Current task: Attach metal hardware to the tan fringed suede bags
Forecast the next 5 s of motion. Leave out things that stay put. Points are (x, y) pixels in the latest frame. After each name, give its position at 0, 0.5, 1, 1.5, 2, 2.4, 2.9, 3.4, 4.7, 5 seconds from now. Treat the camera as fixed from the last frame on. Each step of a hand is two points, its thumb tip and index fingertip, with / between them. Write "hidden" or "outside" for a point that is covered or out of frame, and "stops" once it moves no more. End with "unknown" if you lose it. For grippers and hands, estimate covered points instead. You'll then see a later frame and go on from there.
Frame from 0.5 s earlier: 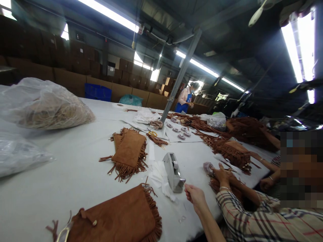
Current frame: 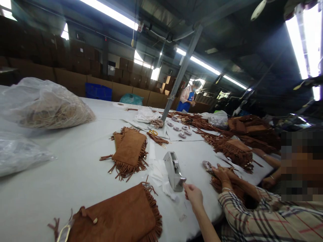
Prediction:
tan fringed suede bag: (116, 217) (116, 217) (116, 217) (116, 217) (116, 217) (116, 217) (116, 217) (116, 217) (116, 223) (114, 224)

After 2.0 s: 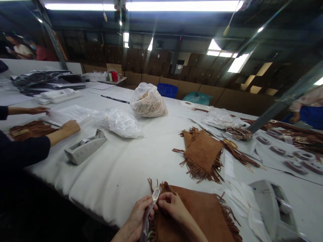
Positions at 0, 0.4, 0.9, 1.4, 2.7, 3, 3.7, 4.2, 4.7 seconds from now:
tan fringed suede bag: (198, 215) (198, 215) (198, 215) (198, 215) (197, 225) (195, 225) (196, 221) stops
plastic-sleeved strap with metal clasp: (148, 214) (148, 214) (149, 215) (150, 214) (157, 205) (155, 210) (150, 223) (148, 227) (148, 227)
small translucent white wrapper: hidden hidden hidden hidden hidden hidden hidden (212, 241) (185, 218)
left hand: (155, 197)/(156, 198) (153, 194)/(154, 199) (154, 194)/(151, 190) (156, 197)/(156, 199) (152, 201)/(151, 193) unknown
right hand: (159, 202)/(159, 202) (163, 198)/(161, 197) (156, 197)/(158, 191) (157, 197)/(162, 191) (166, 201)/(168, 195) (237, 221)/(232, 218) outside/(268, 241) (215, 228)/(207, 225) (184, 191)/(180, 203)

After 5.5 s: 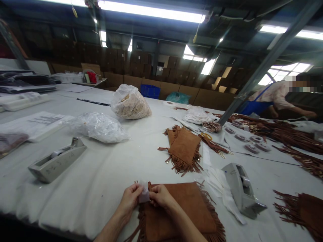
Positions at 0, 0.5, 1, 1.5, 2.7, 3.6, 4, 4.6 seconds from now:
small translucent white wrapper: (144, 193) (146, 200) (136, 208) (144, 200) (138, 209) (144, 207) (142, 207) (148, 205)
left hand: (144, 187)/(145, 189) (148, 193)/(147, 198) (139, 201)/(137, 208) (146, 194)/(146, 199) (142, 205)/(136, 213) (149, 196)/(147, 204) (148, 195)/(144, 203) (152, 192)/(150, 198)
right hand: (147, 193)/(150, 199) (145, 187)/(148, 195) (147, 189)/(148, 195) (146, 190)/(146, 197) (148, 190)/(148, 195) (148, 190)/(148, 200) (149, 187)/(145, 189) (149, 187)/(148, 181)

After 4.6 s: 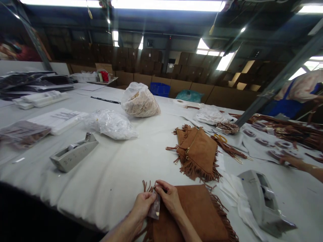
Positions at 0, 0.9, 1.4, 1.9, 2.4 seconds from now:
tan fringed suede bag: (192, 214) (192, 216) (193, 214) (191, 219) (190, 221)
small translucent white wrapper: (155, 205) (161, 210) (161, 208) (161, 209) (162, 204)
left hand: (159, 192)/(157, 199) (157, 189)/(150, 191) (157, 190)/(155, 188) (160, 192)/(157, 191) (160, 192)/(157, 191)
right hand: (157, 187)/(155, 181) (162, 188)/(160, 178) (163, 196)/(160, 196) (162, 194)/(162, 198) (165, 187)/(162, 195)

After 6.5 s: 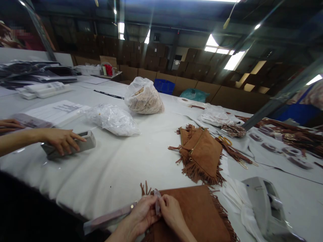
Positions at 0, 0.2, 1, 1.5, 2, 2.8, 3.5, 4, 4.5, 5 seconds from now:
small translucent white wrapper: (157, 203) (157, 202) (153, 207) (154, 209) (158, 210) (155, 204) (149, 202) (149, 203) (149, 198) (150, 198)
left hand: (159, 194)/(158, 198) (160, 195)/(158, 200) (158, 197)/(154, 203) (159, 200)/(155, 204) (159, 199)/(158, 206) (150, 194)/(150, 203) (150, 195)/(149, 197) (151, 193)/(150, 197) (151, 193)/(150, 196) (149, 192)/(151, 194)
right hand: (160, 196)/(161, 206) (161, 195)/(161, 206) (159, 192)/(153, 191) (158, 197)/(157, 210) (165, 205)/(160, 214) (155, 199)/(154, 210) (154, 187)/(154, 199) (151, 189)/(155, 199) (154, 185)/(155, 197) (156, 190)/(152, 191)

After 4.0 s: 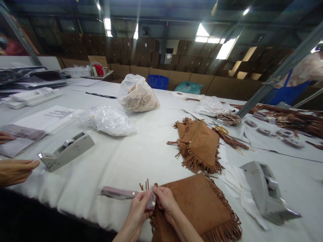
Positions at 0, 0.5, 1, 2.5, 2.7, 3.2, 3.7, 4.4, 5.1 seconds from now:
tan fringed suede bag: (194, 206) (195, 206) (195, 203) (193, 203) (195, 203) (191, 209) (200, 212) (197, 204) (198, 206)
small translucent white wrapper: (151, 200) (151, 194) (152, 194) (154, 194) (153, 191) (152, 198) (155, 197) (155, 194) (153, 203)
left hand: (153, 189)/(152, 194) (153, 190)/(152, 192) (150, 188)/(153, 190) (156, 187)/(155, 189) (155, 186)/(154, 188) (156, 196)/(153, 195) unknown
right hand: (152, 185)/(157, 195) (155, 181)/(157, 193) (157, 186)/(153, 187) (157, 183)/(155, 185) (160, 180)/(158, 184) (154, 195)/(157, 201) (156, 192)/(158, 198) (156, 190)/(157, 196) (155, 188)/(157, 198)

